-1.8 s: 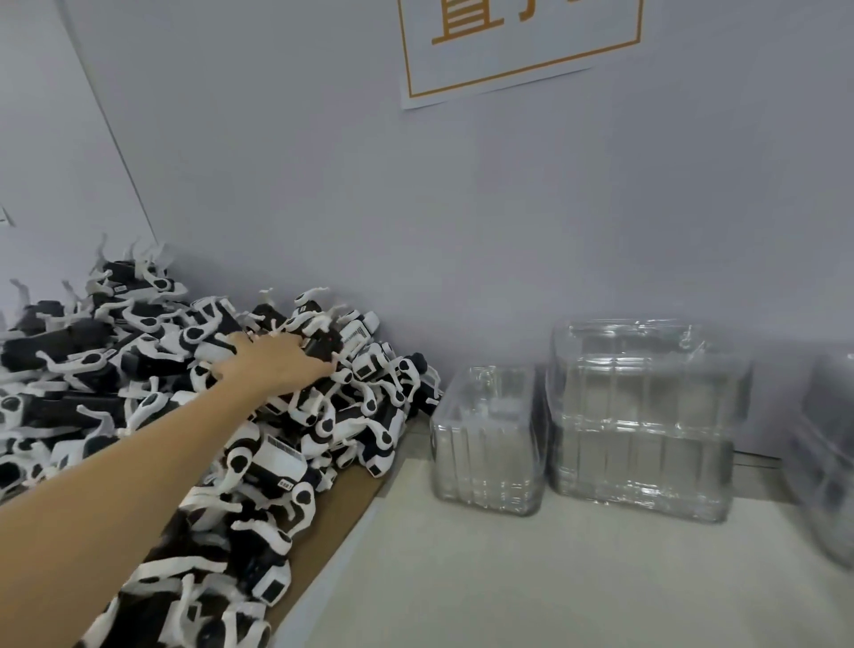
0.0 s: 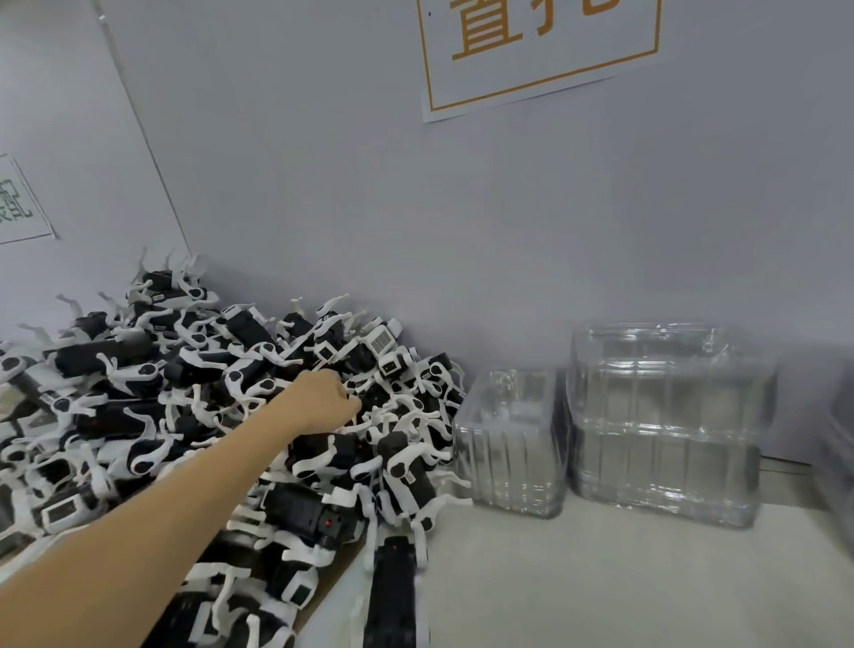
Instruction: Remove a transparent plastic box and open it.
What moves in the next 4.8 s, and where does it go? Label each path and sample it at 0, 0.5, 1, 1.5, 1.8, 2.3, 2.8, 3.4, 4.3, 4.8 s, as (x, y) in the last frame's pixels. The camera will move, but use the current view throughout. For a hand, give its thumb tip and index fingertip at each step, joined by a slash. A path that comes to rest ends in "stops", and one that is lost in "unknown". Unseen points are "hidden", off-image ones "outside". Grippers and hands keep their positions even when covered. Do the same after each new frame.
stack of nested clear plastic boxes: (671, 382) (671, 382) (671, 382) (671, 382) (671, 382) (671, 382) (671, 382) (734, 351) (659, 422) (695, 389)

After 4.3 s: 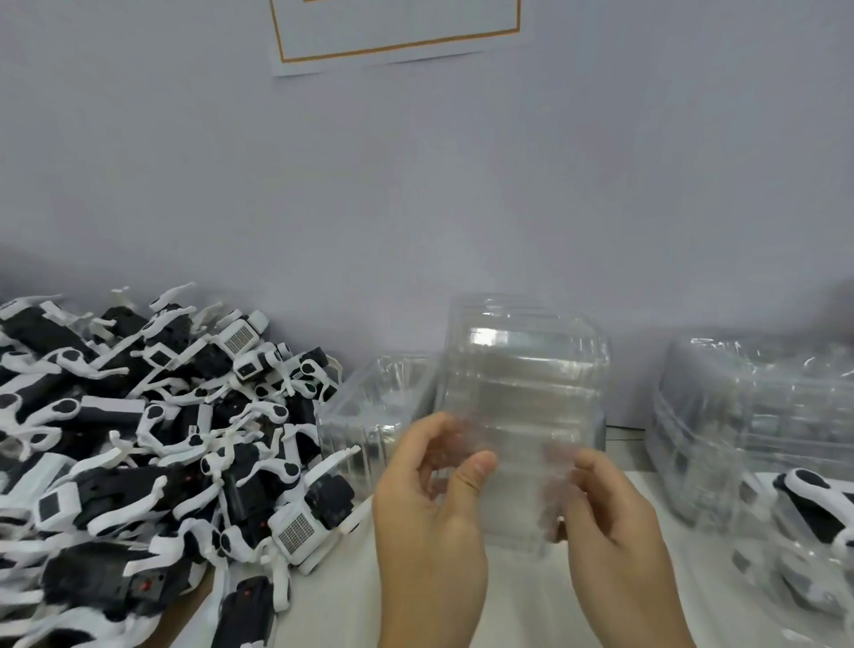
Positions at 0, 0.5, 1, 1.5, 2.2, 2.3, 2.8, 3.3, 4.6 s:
transparent plastic box: hidden hidden hidden hidden hidden (578, 412) (722, 366) (790, 352) (510, 554)
stack of nested clear plastic boxes: (520, 417) (552, 381) (529, 412) (524, 414) (511, 389) (491, 381) (469, 285) (551, 365) (550, 372)
left hand: (488, 456)/(479, 425) (519, 409)/(520, 388) (548, 410)/(516, 396) (608, 496)/(510, 415) (568, 452)/(489, 392) (551, 445)/(470, 374) (523, 354)/(430, 286) (540, 409)/(550, 324) (406, 484)/(420, 513)
right hand: (561, 487)/(533, 463) (601, 457)/(585, 435) (592, 470)/(557, 450) (575, 482)/(540, 478) (587, 434)/(566, 448) (620, 420)/(599, 431) (832, 399)/(802, 395) outside (583, 570)/(551, 580)

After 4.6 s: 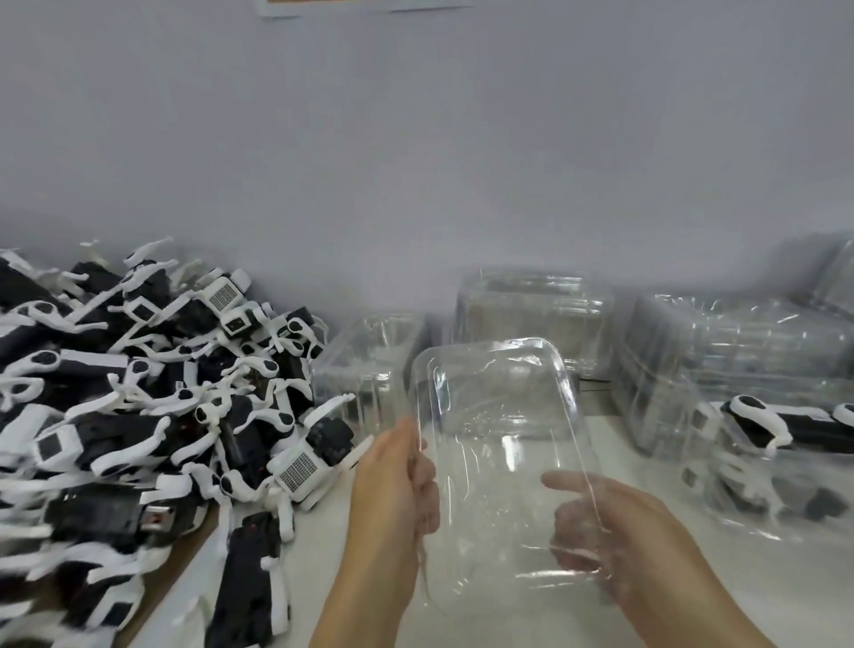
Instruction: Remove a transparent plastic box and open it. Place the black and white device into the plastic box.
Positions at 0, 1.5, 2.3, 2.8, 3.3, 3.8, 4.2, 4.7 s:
black and white robot dog toy: (314, 456) (314, 456) (314, 456) (327, 420) (356, 396) (488, 456) (530, 492) (557, 442)
transparent plastic box: (504, 468) (512, 501) (527, 514) (520, 540) stops
left hand: (406, 419)/(420, 442) (420, 429)/(421, 431) (358, 474)/(305, 403) (345, 436)/(297, 395) (338, 379)/(338, 367) (498, 415)/(511, 421) (558, 462)/(583, 431) (511, 443)/(515, 405)
right hand: (565, 482)/(537, 493) (620, 458)/(595, 436) (624, 470)/(608, 493) (603, 490)/(602, 450) (597, 487)/(588, 443) (543, 503)/(589, 406) (521, 516)/(553, 428) (558, 480)/(611, 433)

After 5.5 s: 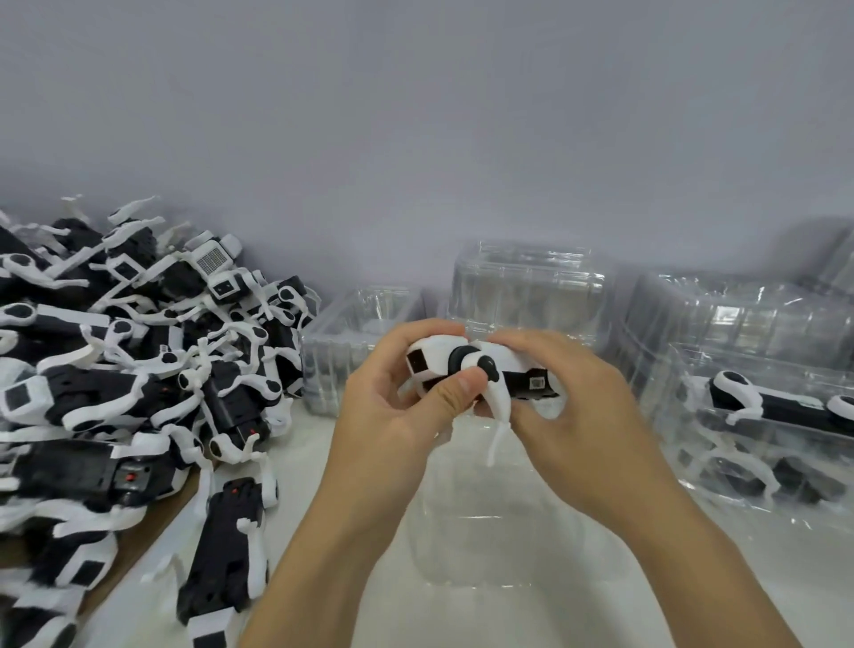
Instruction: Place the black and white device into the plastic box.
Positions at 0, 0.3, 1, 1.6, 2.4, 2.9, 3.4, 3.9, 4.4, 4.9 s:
black and white robot dog toy: (480, 371) (535, 380) (500, 420) (496, 450) (491, 454) (492, 455) (490, 459) (489, 467) (489, 468) (482, 468)
left hand: (484, 373)/(469, 337) (435, 402)/(426, 379) (429, 431)/(434, 392) (432, 425)/(437, 402) (439, 417)/(442, 408) (444, 419)/(445, 415) (438, 436)/(442, 416) (434, 447)/(435, 419) stops
right hand: (484, 394)/(477, 343) (533, 403)/(534, 359) (506, 430)/(496, 411) (494, 466)/(481, 444) (482, 472)/(479, 446) (481, 471)/(480, 447) (483, 470)/(472, 440) (478, 473)/(468, 427) (486, 455)/(471, 451) (443, 470)/(464, 481)

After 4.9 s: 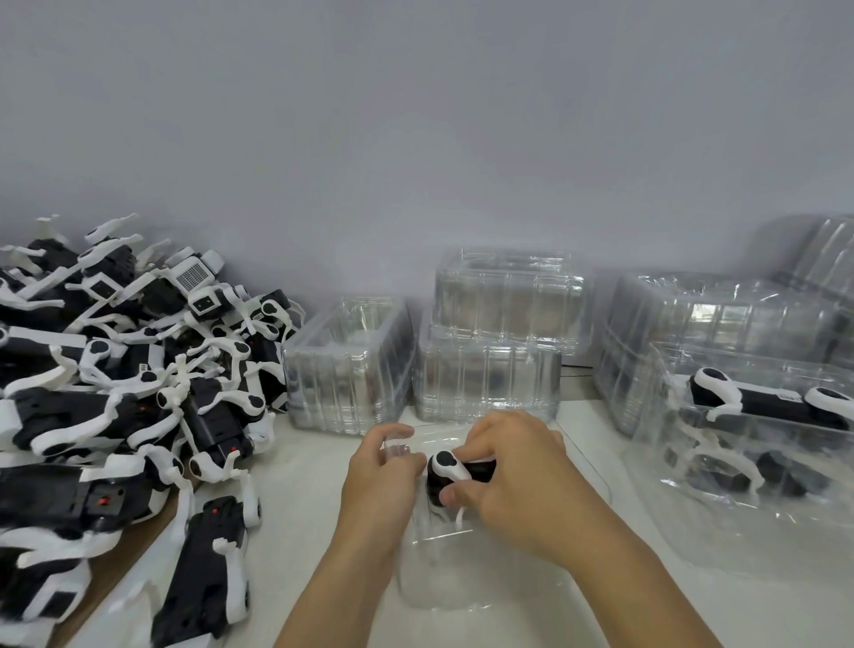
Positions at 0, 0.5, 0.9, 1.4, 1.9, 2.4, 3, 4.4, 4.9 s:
black and white robot dog toy: (462, 476) (466, 474) (485, 471) (481, 464) (476, 463) (464, 468) (461, 471) (480, 450) (689, 264)
transparent plastic box: (488, 521) (492, 520) (493, 512) (488, 509) (485, 507) (490, 505) (492, 505) (496, 477) (702, 299)
left hand: (420, 462)/(424, 430) (436, 431)/(421, 423) (439, 430)/(421, 424) (447, 438)/(417, 420) (423, 425)/(418, 420) (403, 423)/(419, 426) (398, 420)/(418, 419) (406, 435)/(424, 457) unknown
right hand: (429, 479)/(450, 490) (452, 448)/(452, 465) (528, 453)/(516, 427) (526, 438)/(518, 432) (517, 423)/(511, 416) (453, 442)/(433, 429) (447, 447)/(432, 441) (519, 387)/(499, 359) (673, 205)/(629, 145)

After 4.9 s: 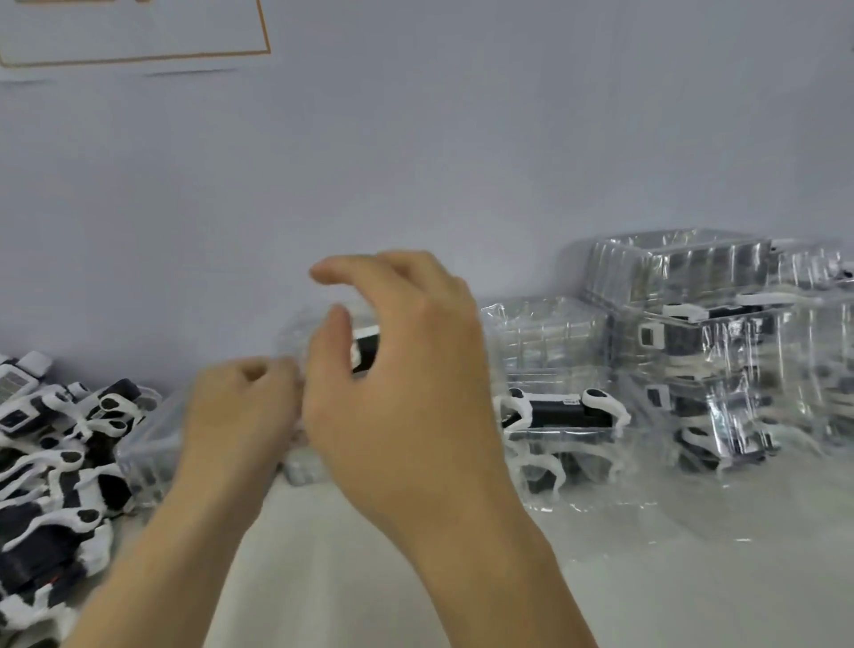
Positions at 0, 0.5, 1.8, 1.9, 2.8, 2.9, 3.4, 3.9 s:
black and white robot dog toy: (366, 347) (540, 309) (545, 330) (542, 330) (345, 339) (348, 337) (292, 336) (285, 332)
transparent plastic box: (380, 374) (565, 332) (566, 351) (567, 348) (351, 353) (349, 352) (318, 340) (266, 347)
right hand: (328, 309)/(299, 259) (546, 296)/(523, 268) (564, 329)/(544, 304) (561, 327)/(538, 301) (427, 311)/(433, 274) (428, 307)/(435, 279) (470, 297)/(444, 264) (335, 393)/(319, 352)

